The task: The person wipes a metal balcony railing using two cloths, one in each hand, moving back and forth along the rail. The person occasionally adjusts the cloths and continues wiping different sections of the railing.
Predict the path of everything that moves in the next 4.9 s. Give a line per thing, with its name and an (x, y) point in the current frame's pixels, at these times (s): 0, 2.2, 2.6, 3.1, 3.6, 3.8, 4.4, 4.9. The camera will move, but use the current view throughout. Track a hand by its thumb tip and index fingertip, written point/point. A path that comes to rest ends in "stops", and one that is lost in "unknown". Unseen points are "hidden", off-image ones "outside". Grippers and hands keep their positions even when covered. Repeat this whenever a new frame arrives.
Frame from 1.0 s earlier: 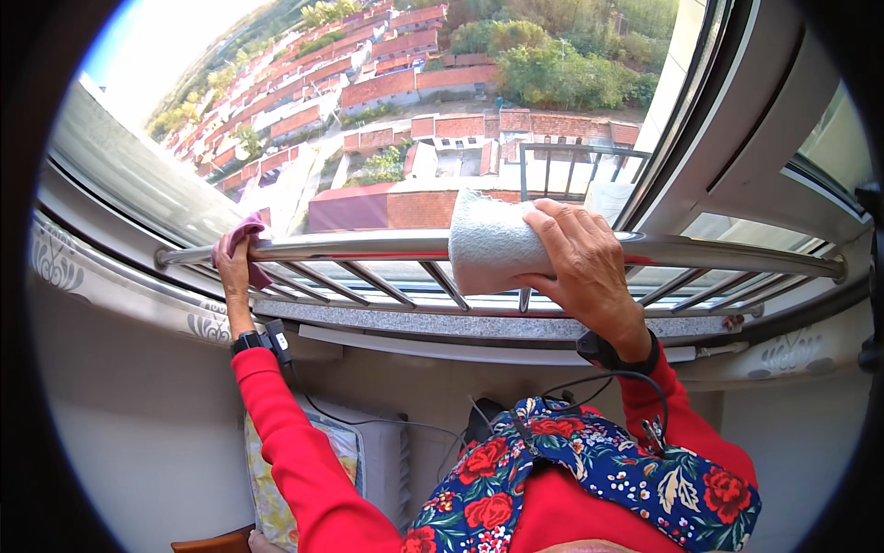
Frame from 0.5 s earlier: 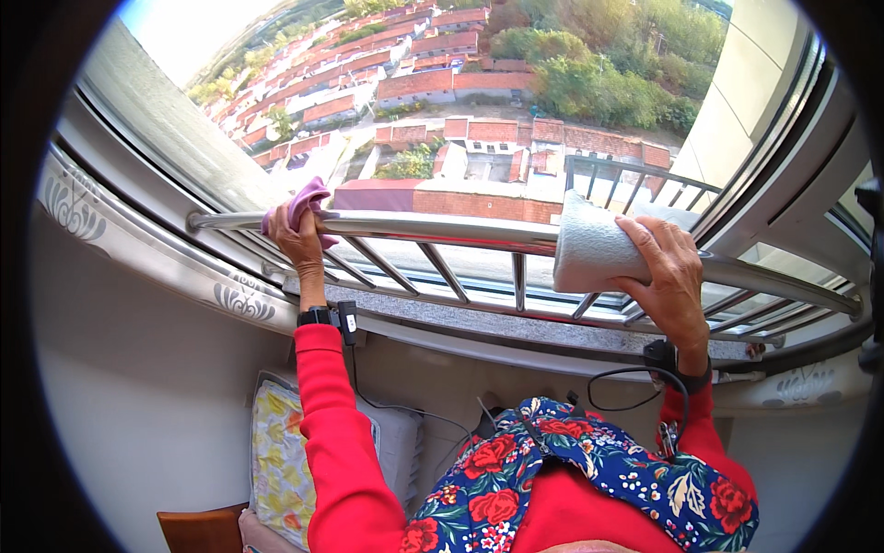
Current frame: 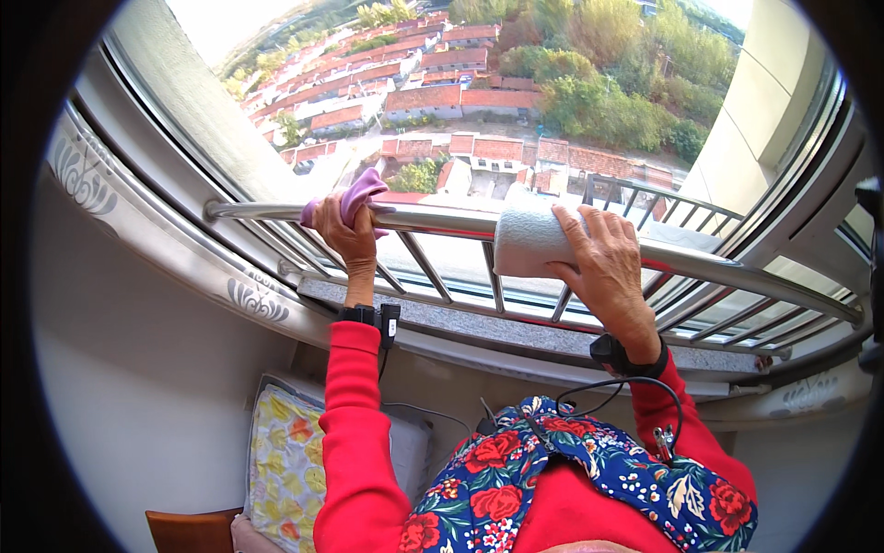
purple cloth: (354, 198) (226, 201) (227, 201) (258, 199) (329, 200) (390, 206) (417, 206) (416, 199)
light blue cloth: (539, 236) (541, 232) (544, 235) (544, 238) (547, 234) (544, 232) (585, 242) (694, 261)
left hand: (362, 199)/(351, 196) (224, 201)/(225, 196) (225, 204)/(227, 197) (262, 195)/(260, 194) (336, 204)/(326, 192) (409, 213)/(396, 189) (436, 209)/(417, 192) (427, 205)/(408, 193)
right hand: (549, 266)/(557, 206) (492, 263)/(506, 200) (494, 263)/(504, 201) (487, 258)/(499, 196) (481, 251)/(493, 192) (476, 251)/(487, 193) (526, 250)/(530, 201) (656, 268)/(676, 230)

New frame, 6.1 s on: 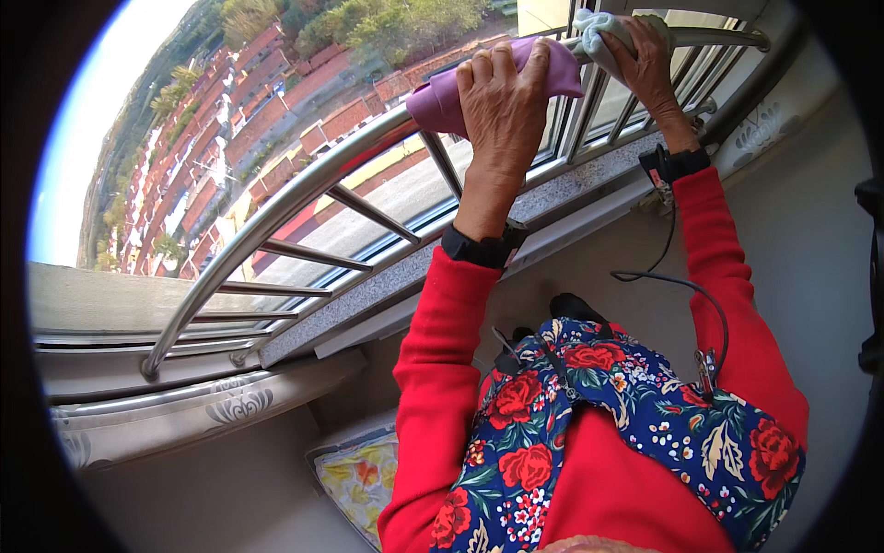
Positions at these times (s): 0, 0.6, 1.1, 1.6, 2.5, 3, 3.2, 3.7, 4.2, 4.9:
purple cloth: (490, 83) (334, 170) (238, 242) (242, 233) (426, 117) (338, 171) (262, 229) (260, 215) (260, 210) (253, 221)
light blue cloth: (616, 41) (618, 42) (617, 40) (617, 41) (616, 34) (617, 39) (618, 39) (617, 39) (530, 69) (337, 173)
left hand: (537, 81)/(540, 40) (352, 177)/(357, 135) (241, 253)/(222, 232) (259, 216)/(235, 221) (477, 101)/(468, 62) (359, 164)/(353, 132) (271, 227)/(251, 210) (272, 204)/(252, 207) (271, 198)/(254, 208) (265, 207)/(249, 216)
right hand: (598, 39)/(606, 19) (599, 37)/(607, 22) (603, 37)/(610, 22) (609, 38)/(612, 23) (618, 38)/(621, 23) (613, 40)/(615, 24) (611, 41)/(615, 25) (610, 41)/(615, 25) (500, 83)/(503, 52) (315, 209)/(283, 175)

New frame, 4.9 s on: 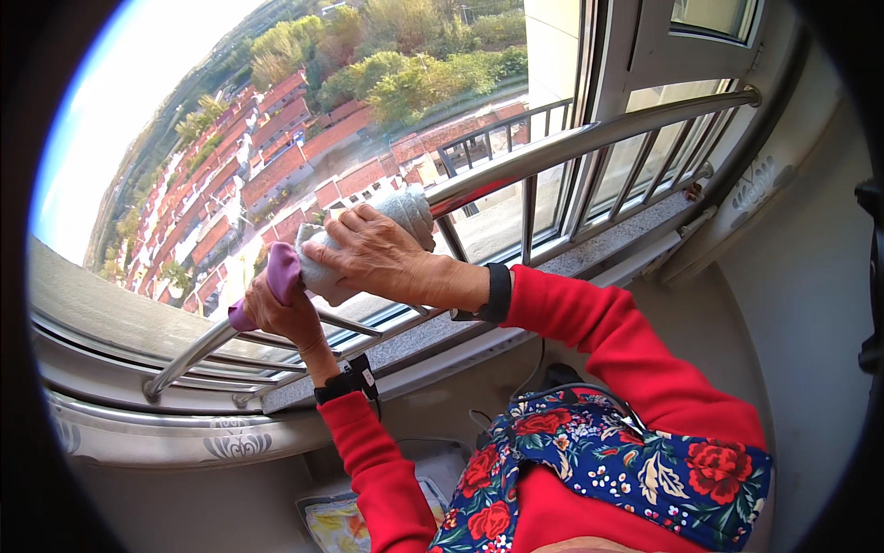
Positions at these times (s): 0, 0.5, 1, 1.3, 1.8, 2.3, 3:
purple cloth: (276, 278) (272, 279) (276, 276) (274, 277) (351, 226) (457, 143) (464, 172)
light blue cloth: (359, 246) (409, 219) (596, 131) (603, 130) (472, 182) (516, 168) (515, 188)
left hand: (289, 267)/(273, 272) (281, 271)/(264, 273) (291, 268)/(269, 272) (287, 269)/(265, 272) (360, 219)/(341, 218) (468, 148)/(457, 125) (509, 187)/(476, 152)
right hand: (336, 277)/(310, 242) (432, 212)/(408, 190) (615, 130)/(609, 111) (618, 130)/(615, 112) (481, 199)/(467, 154) (497, 193)/(476, 171) unknown

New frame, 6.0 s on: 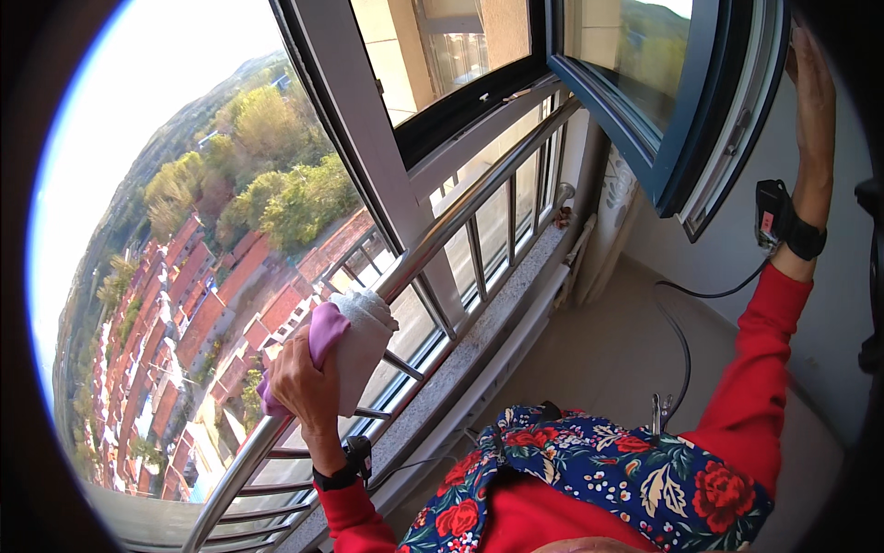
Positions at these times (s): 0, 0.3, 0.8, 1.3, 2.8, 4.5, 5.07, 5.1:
purple cloth: (315, 343) (315, 336) (269, 332) (212, 440) (243, 422) stops
light blue cloth: (359, 343) (361, 339) (337, 351) (374, 285) (402, 276) (447, 228) (342, 348) (341, 348)
hinged window sash: (663, 83) (636, 102) stops
left hand: (323, 341)/(307, 327) (321, 336)/(305, 323) (250, 344)/(255, 330) (199, 458)/(191, 452) (238, 416)/(233, 420) stops

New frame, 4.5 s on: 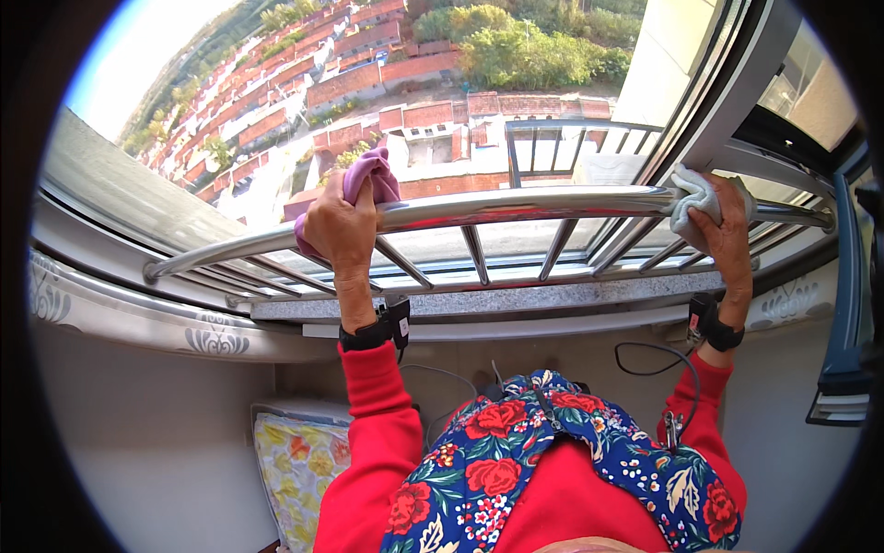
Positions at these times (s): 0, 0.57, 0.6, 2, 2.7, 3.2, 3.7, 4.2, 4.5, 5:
purple cloth: (359, 187) (362, 181) (362, 182) (245, 219) (431, 207) (284, 226) (342, 214) (406, 210) (287, 219) (326, 213)
light blue cloth: (702, 206) (542, 206) (541, 206) (541, 206) (552, 206) (541, 206) stops
left hand: (366, 173)/(353, 177) (368, 170)/(353, 175) (368, 170)/(352, 175) (248, 214)/(242, 221) (456, 211)/(452, 182) (287, 227)/(273, 217) (360, 215)/(342, 202) (418, 216)/(410, 191) (289, 219)/(275, 218) (348, 213)/(324, 199)
right hand: (683, 207)/(693, 174) (474, 236)/(469, 169) (468, 238)/(463, 170) (467, 238)/(472, 168) stops

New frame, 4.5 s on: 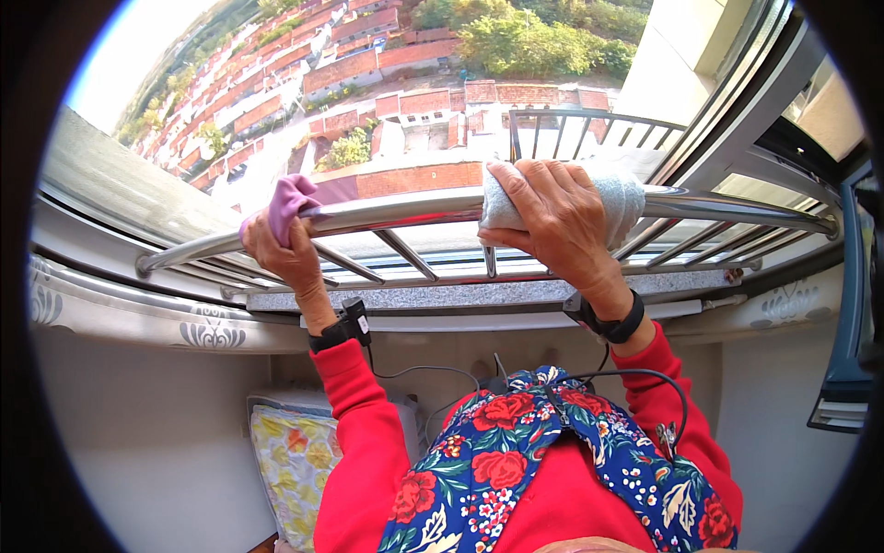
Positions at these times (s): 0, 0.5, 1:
purple cloth: (287, 209) (331, 203) (433, 199)
left hand: (289, 210)/(275, 208) (354, 203)/(328, 188) (476, 203)/(457, 167)
right hand: (482, 234)/(495, 167) (482, 234)/(495, 166) (499, 206)/(503, 161)

